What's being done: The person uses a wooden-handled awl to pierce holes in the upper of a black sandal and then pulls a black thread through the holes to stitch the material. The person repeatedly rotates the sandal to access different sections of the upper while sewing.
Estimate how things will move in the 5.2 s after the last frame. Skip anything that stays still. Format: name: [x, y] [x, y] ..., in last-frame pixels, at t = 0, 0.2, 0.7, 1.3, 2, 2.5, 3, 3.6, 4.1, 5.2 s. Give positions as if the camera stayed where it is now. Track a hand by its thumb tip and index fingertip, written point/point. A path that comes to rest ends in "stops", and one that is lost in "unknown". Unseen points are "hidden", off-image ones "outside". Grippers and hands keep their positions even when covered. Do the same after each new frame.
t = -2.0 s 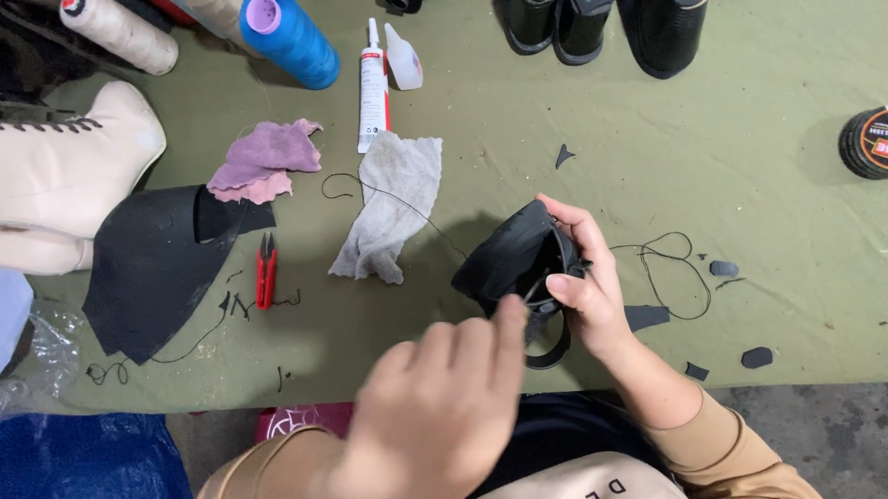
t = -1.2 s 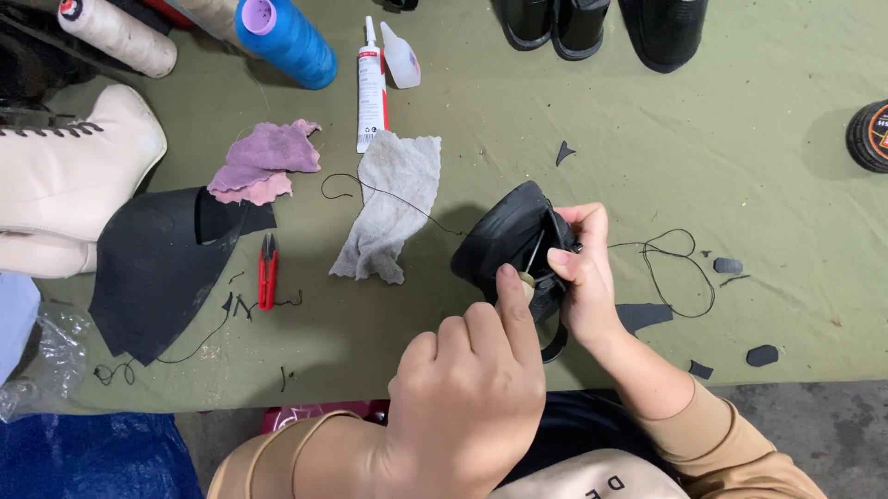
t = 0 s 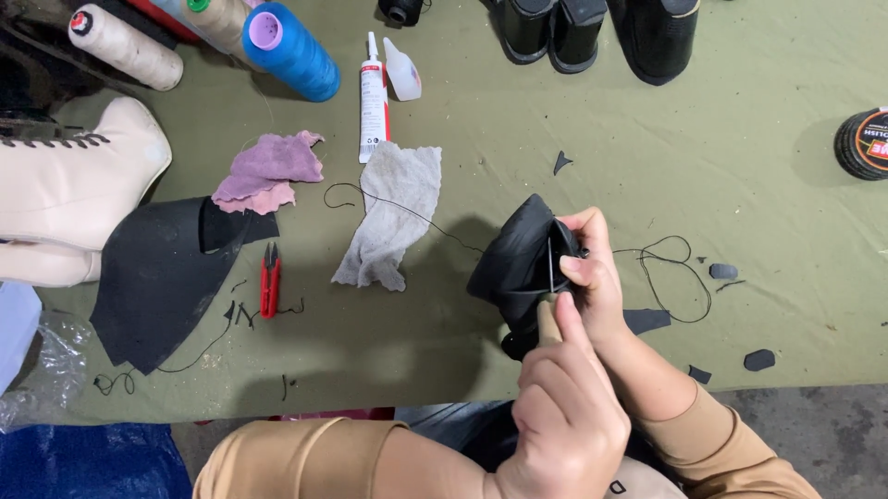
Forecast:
black sandal: [524, 269] [528, 270] [500, 275] [465, 249] [471, 255] [488, 263] [493, 261] [500, 259] stops
wooden-handled awl: [548, 310] [553, 311] [508, 303] [442, 242] [441, 234] [454, 236] [452, 230] [456, 227] [466, 221] [454, 231]
left hand: [545, 310]/[552, 299] [544, 322]/[562, 295] [507, 304]/[500, 303] [425, 256]/[436, 233] [428, 248]/[432, 228] [448, 246]/[444, 222] [453, 242]/[453, 219] [454, 239]/[457, 221] [460, 233]/[457, 214] [464, 231]/[455, 231]
right hand: [567, 261]/[561, 238] [571, 262]/[564, 238] [537, 271]/[547, 248] [492, 260]/[490, 206] [504, 257]/[473, 239] [526, 250]/[502, 253] [534, 246]/[509, 251] [537, 240]/[518, 249] stops

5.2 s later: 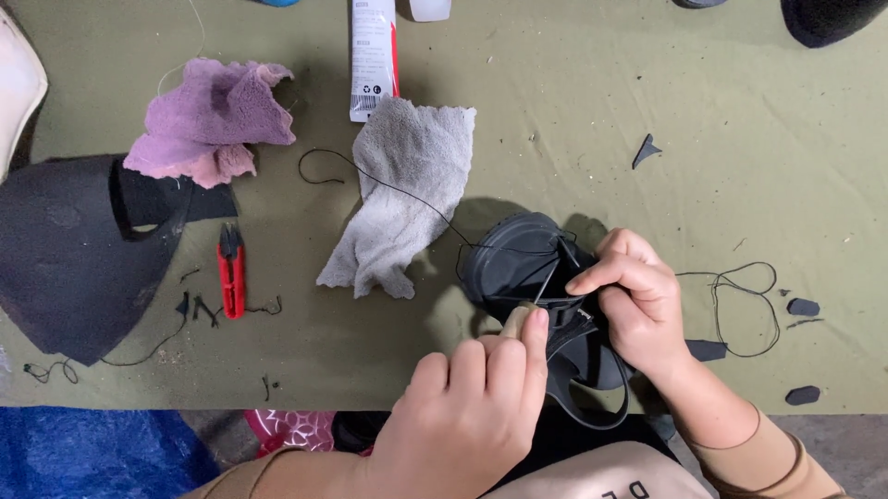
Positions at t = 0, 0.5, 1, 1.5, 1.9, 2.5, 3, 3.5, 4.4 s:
black sandal: [547, 294] [554, 299] [559, 298] [559, 299] [540, 295] [534, 280] [542, 268] [539, 269] [545, 260]
wooden-handled awl: [520, 319] [534, 328] [542, 331] [549, 327] [528, 317] [513, 286] [504, 278] [505, 277] [513, 273]
left hand: [535, 322]/[523, 322] [554, 328]/[535, 334] [570, 328]/[535, 353] [575, 325]/[538, 364] [535, 317]/[538, 312] [494, 306]/[487, 281] [500, 298]/[472, 295] [507, 300]/[477, 293] [517, 294]/[486, 286]
right hand: [607, 283]/[574, 295] [612, 284]/[584, 299] [612, 280]/[590, 300] [615, 281]/[591, 298] [602, 289]/[558, 287] [569, 297]/[542, 265] [573, 287]/[543, 258] [568, 283]/[538, 258] [568, 285]/[538, 248]

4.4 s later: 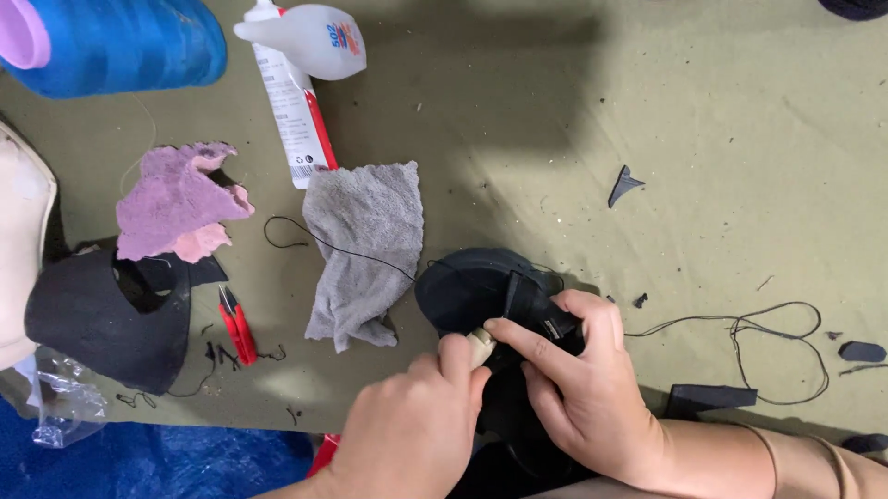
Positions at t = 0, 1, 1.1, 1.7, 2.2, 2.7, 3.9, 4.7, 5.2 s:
black sandal: [511, 333] [511, 336] [511, 333] [512, 334] [516, 339] [523, 338] [523, 350] [519, 391] [509, 338]
wooden-handled awl: [479, 345] [474, 339] [473, 333] [474, 333] [470, 334] [476, 328] [462, 326] [454, 376] [472, 340]
left hand: [483, 369]/[450, 362] [475, 356]/[449, 373] [475, 356]/[444, 355] [477, 353]/[446, 357] [467, 357]/[441, 356] [473, 338]/[442, 361] [466, 349]/[442, 323] [458, 395]/[435, 379] [472, 357]/[439, 354]
right hand: [540, 358]/[500, 322] [540, 359]/[502, 321] [543, 360]/[505, 325] [554, 362]/[509, 335] [554, 365]/[509, 348] [561, 359]/[524, 342] [576, 374]/[555, 387] [524, 442]/[570, 335] [525, 332]/[552, 286]

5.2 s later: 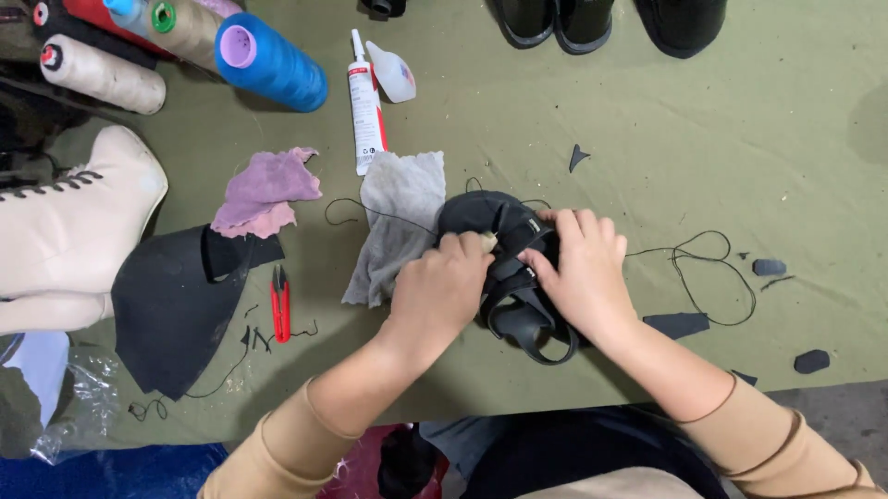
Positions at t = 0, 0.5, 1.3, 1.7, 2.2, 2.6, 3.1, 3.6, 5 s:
wooden-handled awl: [487, 243] [479, 249] [476, 270] [459, 278] [464, 272] [468, 265] [466, 262] [467, 259] [466, 274]
left hand: [487, 255]/[462, 259] [473, 256]/[462, 278] [483, 288]/[453, 286] [457, 270]/[462, 299] [465, 289]/[451, 299] [465, 283]/[446, 285] [462, 274]/[440, 275] [464, 268]/[439, 276] [467, 290]/[462, 255]
right hand: [526, 258]/[543, 220] [531, 257]/[544, 227] [533, 255]/[537, 227] [527, 263]/[531, 233] [525, 249]/[528, 224] [536, 266]/[528, 223] [546, 288]/[533, 237] [556, 287]/[534, 238] [560, 293]/[528, 250]

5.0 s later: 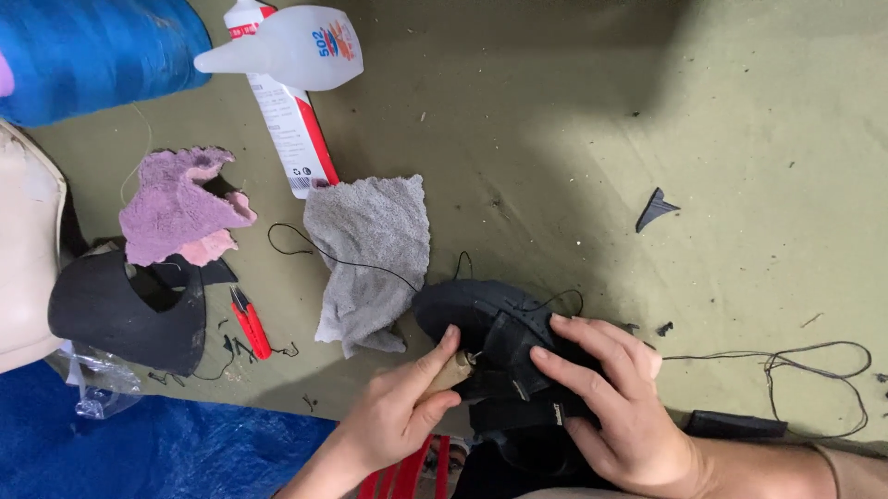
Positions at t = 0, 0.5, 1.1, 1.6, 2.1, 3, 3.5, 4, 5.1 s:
black sandal: [511, 371] [508, 366] [511, 363] [512, 362] [522, 370] [518, 415] [510, 443] stops
wooden-handled awl: [452, 370] [455, 355] [470, 351] [479, 344] [473, 341] [433, 386] [427, 405] stops
long black thread: [771, 355] [771, 355] [771, 355] [771, 355] [771, 355] [592, 367] [552, 417] [518, 391] outside
left hand: [452, 400]/[448, 333] [457, 369]/[444, 367] [474, 374]/[451, 355] [484, 373]/[458, 354] [478, 374]/[452, 345] [445, 401]/[429, 372] [437, 419]/[420, 392] [435, 432]/[422, 390] [433, 429]/[424, 394]
right hand: [579, 406]/[540, 356] [575, 398]/[542, 346] [574, 395]/[547, 342] [576, 394]/[547, 341] [568, 404]/[550, 351] [596, 472]/[589, 491] outside [522, 417]/[535, 420] [506, 424]/[509, 432]

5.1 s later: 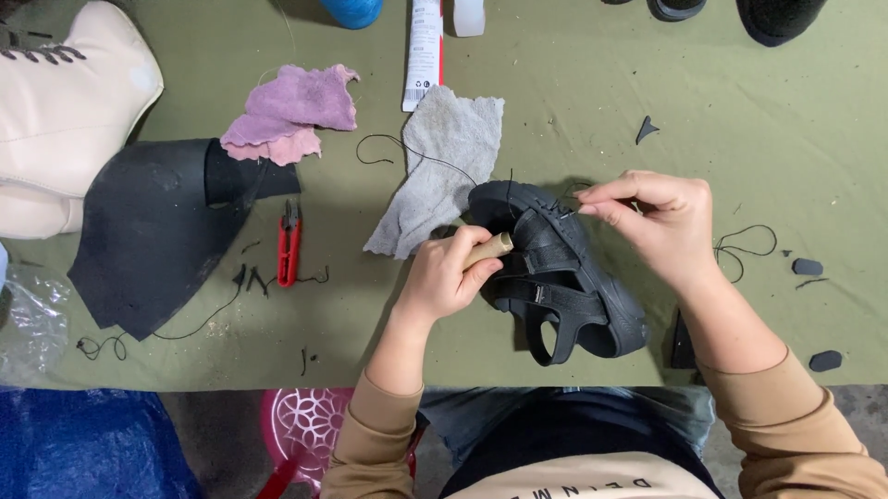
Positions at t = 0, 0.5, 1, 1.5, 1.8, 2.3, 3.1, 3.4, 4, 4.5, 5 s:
black sandal: [558, 270] [558, 269] [562, 269] [584, 236] [590, 231] [594, 229] stops
wooden-handled awl: [493, 247] [492, 245] [494, 243] [523, 235] [544, 236] [545, 234] [545, 229] [545, 232] [541, 241] [544, 253] [546, 243]
long black thread: [577, 211] [577, 211] [581, 208] [786, 278] stops
left hand: [498, 261]/[487, 244] [497, 258]/[488, 242] [497, 255]/[493, 244] [521, 246]/[519, 248] [544, 248]/[535, 246] [548, 246]/[532, 269] [548, 242]/[534, 262] [551, 246]/[531, 261] [554, 261]/[524, 266] [529, 246]/[544, 281] [544, 254]/[537, 277]
right hand: [576, 204]/[581, 199] [581, 211]/[581, 213] [589, 210]/[585, 212] [629, 221]/[607, 187] [619, 225]/[627, 179] [617, 204]/[629, 177] [619, 198]/[627, 174] [617, 196]/[627, 172] [615, 202]/[622, 175] stops

